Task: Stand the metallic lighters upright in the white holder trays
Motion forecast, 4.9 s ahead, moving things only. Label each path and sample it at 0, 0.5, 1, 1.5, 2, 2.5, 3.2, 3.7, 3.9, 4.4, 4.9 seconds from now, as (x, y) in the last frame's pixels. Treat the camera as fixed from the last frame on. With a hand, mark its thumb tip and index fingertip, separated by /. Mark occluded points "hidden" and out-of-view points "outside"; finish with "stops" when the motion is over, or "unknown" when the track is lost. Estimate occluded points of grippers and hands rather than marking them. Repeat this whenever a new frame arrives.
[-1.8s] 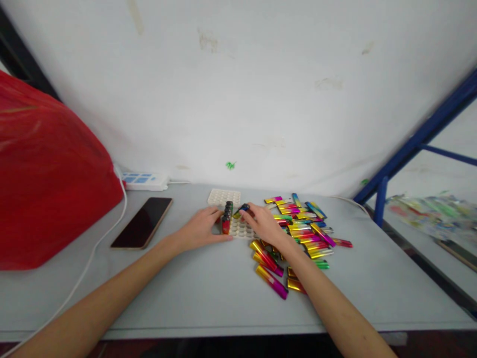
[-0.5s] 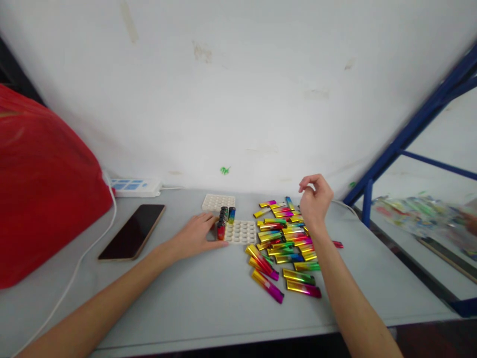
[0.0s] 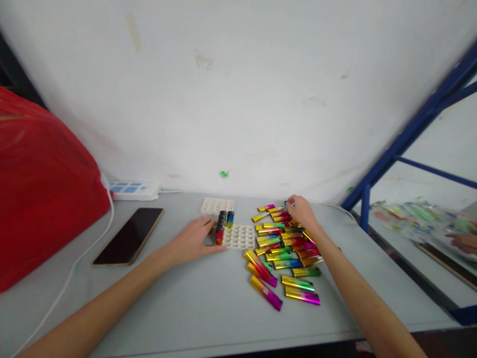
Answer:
blue and gold lighter: (288, 205) (286, 198) (263, 208) (263, 222) (254, 216) (238, 224) (230, 224) stops
magenta and gold lighter: (266, 293) (266, 293) (266, 293) (266, 293) (266, 293) (266, 293) (266, 293) (267, 292) (266, 291) (271, 251) (255, 216)
right hand: (289, 204)/(288, 203) (282, 194)/(281, 196) (256, 205)/(258, 217) (253, 220)/(262, 232) (246, 217)/(249, 225) (232, 226)/(237, 231) (237, 231)/(244, 230) (273, 304)/(268, 294) (275, 296)/(269, 289) (274, 239)/(267, 236) (244, 207)/(248, 223)

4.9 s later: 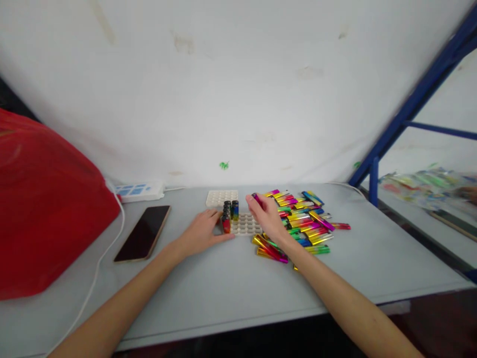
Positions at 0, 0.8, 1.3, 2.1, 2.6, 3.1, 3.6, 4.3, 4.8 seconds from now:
magenta and gold lighter: (258, 202) (253, 209) (242, 216) (234, 217) stops
red and gold lighter: (267, 248) (267, 248) (267, 248) (267, 248) (265, 245) (257, 208) (251, 208) (256, 214) (255, 215)
right hand: (245, 194)/(251, 210) (241, 204)/(253, 218) (236, 212)/(244, 221) (234, 221)/(241, 219) (263, 250)/(263, 244) (252, 210)/(253, 201) (247, 201)/(245, 204) (243, 211)/(256, 223) (245, 214)/(253, 224)

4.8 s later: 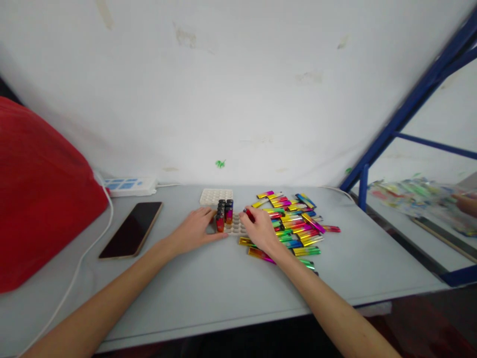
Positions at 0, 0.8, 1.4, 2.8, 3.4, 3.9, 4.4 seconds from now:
red and gold lighter: (250, 215) (234, 219) (229, 219) stops
green and gold lighter: (253, 244) (253, 244) (253, 244) (256, 214) (259, 216) (249, 213) (234, 225)
right hand: (240, 214)/(247, 224) (230, 220)/(235, 225) (235, 228)/(240, 228) (254, 196)/(250, 205) (250, 213)/(257, 225) (241, 212)/(244, 222) (231, 226)/(232, 227)

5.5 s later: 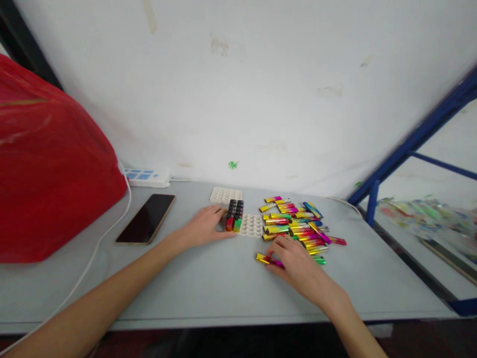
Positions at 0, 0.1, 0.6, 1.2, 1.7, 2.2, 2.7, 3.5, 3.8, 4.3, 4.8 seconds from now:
magenta and gold lighter: (271, 262) (269, 252) (270, 198) (265, 214) (263, 215) (260, 216) (261, 215) (259, 210) (255, 208) (247, 207) (248, 208)
right hand: (269, 264)/(267, 261) (267, 257)/(265, 255) (264, 189)/(264, 199) (263, 193)/(262, 218) (259, 203)/(262, 219) (257, 205)/(260, 222) (258, 198)/(261, 222) (260, 196)/(248, 205) (254, 199)/(250, 202) (245, 208)/(245, 204) (292, 194)/(272, 173)

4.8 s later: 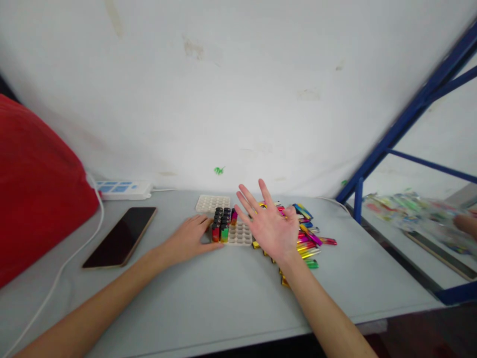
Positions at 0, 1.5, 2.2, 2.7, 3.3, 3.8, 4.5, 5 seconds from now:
magenta and gold lighter: hidden (262, 203) (254, 206) (241, 218) (247, 225) (245, 214) (236, 221) (236, 219)
right hand: (277, 199)/(256, 178) (264, 205)/(262, 206) (252, 198)/(248, 204) (233, 213)/(237, 227) (234, 222)/(243, 235) (236, 212)/(240, 224) (234, 221)/(238, 225) (233, 223)/(238, 225)

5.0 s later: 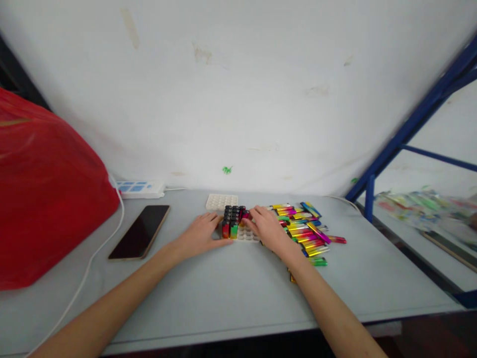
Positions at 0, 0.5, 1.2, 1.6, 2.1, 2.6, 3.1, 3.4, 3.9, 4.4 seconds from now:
silver and gold lighter: hidden (264, 211) (267, 195) (261, 205) (258, 214) (255, 212) (247, 222) (244, 222) stops
right hand: (242, 221)/(247, 223) (269, 210)/(264, 206) (269, 185)/(264, 190) (256, 195)/(254, 207) (250, 211)/(259, 226) (247, 210)/(253, 221) (243, 219)/(251, 229) (240, 222)/(247, 226) (263, 212)/(263, 215) (271, 210)/(267, 208)

